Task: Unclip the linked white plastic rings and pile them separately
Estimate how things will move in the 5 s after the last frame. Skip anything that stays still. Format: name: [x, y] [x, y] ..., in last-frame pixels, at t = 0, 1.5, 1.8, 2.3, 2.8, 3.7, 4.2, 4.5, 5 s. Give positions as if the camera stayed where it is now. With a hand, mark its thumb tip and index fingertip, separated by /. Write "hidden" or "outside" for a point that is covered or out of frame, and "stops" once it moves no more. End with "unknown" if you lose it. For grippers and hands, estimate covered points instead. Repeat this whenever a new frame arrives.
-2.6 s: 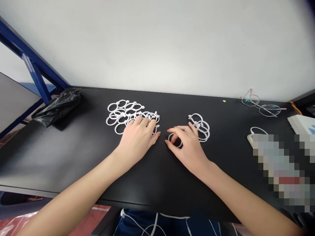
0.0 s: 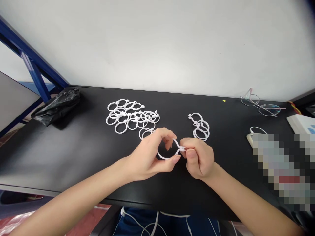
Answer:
white plastic clip ring: [168, 148] [170, 152] [170, 149] [167, 147] [167, 148] [161, 152] stops
left hand: [179, 155]/[176, 140] [183, 167]/[178, 151] [182, 166]/[175, 148] [183, 157]/[173, 149] [184, 158]/[173, 152] [176, 154]/[164, 154] [175, 153]/[164, 155] [177, 153]/[163, 156] [171, 150]/[162, 155]
right hand: [188, 148]/[182, 155] [188, 148]/[181, 154] [189, 149]/[181, 154] [184, 146]/[180, 154] [182, 148]/[176, 152] [176, 157]/[178, 167] [175, 156]/[179, 167] stops

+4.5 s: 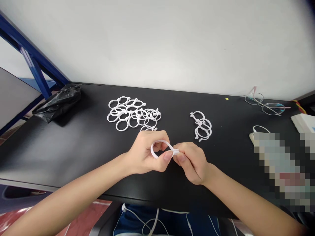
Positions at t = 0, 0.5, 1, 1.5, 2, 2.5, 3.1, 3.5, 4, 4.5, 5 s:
white plastic clip ring: [162, 149] [162, 148] [158, 143] [155, 127] [150, 136] stops
white plastic clip ring: [198, 117] [198, 117] [198, 117] [198, 117] [198, 117] [198, 117] [194, 117] [183, 123] [188, 117] [180, 128] [174, 135]
left hand: [180, 151]/[165, 154] [173, 148]/[163, 153] [172, 143]/[161, 145] [164, 131]/[153, 123] [155, 128]/[150, 121] [155, 127]/[151, 120] [160, 125]/[157, 123] [161, 128]/[159, 126] [164, 130]/[163, 126] [168, 135]/[170, 125] [176, 145]/[173, 124]
right hand: [175, 155]/[181, 166] [175, 153]/[179, 165] [181, 146]/[181, 158] [188, 143]/[187, 155] [185, 143]/[181, 154] [178, 137]/[176, 143] [179, 129]/[184, 117] [183, 128]/[180, 119] [189, 124]/[188, 112] [181, 131]/[181, 130] [179, 136]/[179, 134]

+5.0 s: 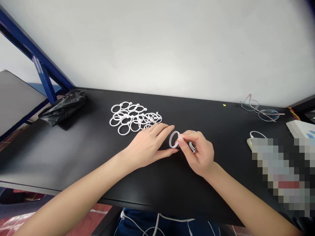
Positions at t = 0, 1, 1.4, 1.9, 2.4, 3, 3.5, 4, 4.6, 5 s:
white plastic clip ring: [174, 140] [173, 139] [173, 143] [173, 144] [172, 145] [172, 146] [173, 147] [173, 147] [171, 139] [168, 142]
left hand: [176, 149]/[174, 129] [179, 149]/[178, 135] [180, 154]/[178, 142] [180, 154]/[178, 143] [180, 157]/[178, 144] [179, 158]/[180, 147] [180, 160]/[180, 147] [181, 160]/[180, 146] [173, 143]/[173, 134] [173, 145]/[168, 136]
right hand: [179, 140]/[179, 139] [187, 146]/[183, 148] [190, 150]/[183, 152] [189, 151]/[181, 152] [190, 153]/[181, 154] [189, 156]/[183, 162] [189, 155]/[187, 167] [190, 155]/[186, 165] [188, 129]/[192, 123] [188, 138]/[186, 132]

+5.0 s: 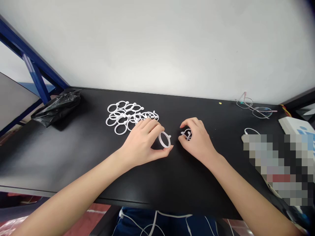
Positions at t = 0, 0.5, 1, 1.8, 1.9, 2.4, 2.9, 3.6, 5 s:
white plastic clip ring: [187, 134] [187, 133] [185, 132] [183, 128] [182, 129] [172, 138] [164, 138] [163, 150] [162, 155]
left hand: [169, 143]/[164, 135] [163, 140]/[163, 137] [162, 141]/[163, 137] [162, 141]/[164, 137] [163, 141]/[165, 136] [173, 144]/[173, 134] [171, 151]/[172, 131] [181, 163]/[173, 148] [178, 159]/[169, 155]
right hand: [185, 136]/[182, 130] [185, 133]/[181, 133] [182, 131]/[179, 130] [183, 130]/[178, 132] [183, 131]/[179, 133] [176, 141]/[178, 142] [180, 143]/[186, 140] [176, 157]/[171, 158] [179, 162]/[175, 171]

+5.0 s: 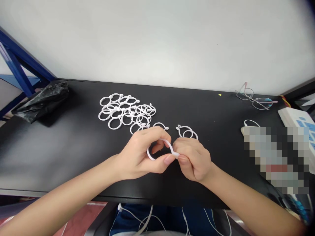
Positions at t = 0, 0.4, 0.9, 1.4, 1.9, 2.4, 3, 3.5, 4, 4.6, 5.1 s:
white plastic clip ring: [160, 150] [157, 138] [157, 130] [155, 130] [151, 132] hidden hidden hidden hidden hidden hidden
white plastic clip ring: [185, 132] [185, 132] [187, 128] [184, 126] [184, 122] [174, 130] [168, 128] [164, 128] [161, 132] [161, 136] [163, 141]
left hand: [177, 155]/[168, 150] [165, 132]/[164, 142] [166, 131]/[162, 129] [163, 135]/[157, 128] [163, 133]/[159, 124] [173, 140]/[172, 129] [172, 139]/[171, 123] [171, 140]/[172, 120] [171, 142]/[169, 129] [172, 146]/[170, 133] [174, 155]/[174, 136]
right hand: [179, 157]/[174, 166] [178, 124]/[182, 133] [180, 130]/[182, 126] [179, 126]/[179, 127] [179, 121]/[181, 122] [179, 126]/[189, 123] [179, 127]/[184, 122] [176, 134]/[178, 132] [174, 137]/[175, 135] [177, 138]/[176, 144] [180, 146]/[178, 150]

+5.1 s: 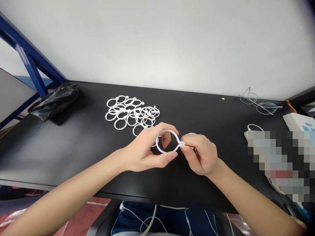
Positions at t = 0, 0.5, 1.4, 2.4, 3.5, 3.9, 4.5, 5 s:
white plastic clip ring: [192, 139] [192, 139] [192, 139] [192, 139] [192, 139] [191, 140] [184, 139] [184, 151]
left hand: [177, 156]/[178, 137] [178, 157]/[173, 141] [178, 162]/[174, 144] [177, 161]/[172, 147] [175, 147]/[169, 133] [172, 149]/[165, 137] [179, 150]/[178, 134] [186, 154]/[183, 150]
right hand: [183, 147]/[181, 152] [183, 148]/[180, 152] [183, 150]/[179, 154] [183, 152]/[179, 157] [191, 128]/[188, 126] [194, 135]/[193, 130] [180, 135]/[188, 127] [171, 147]/[181, 141]

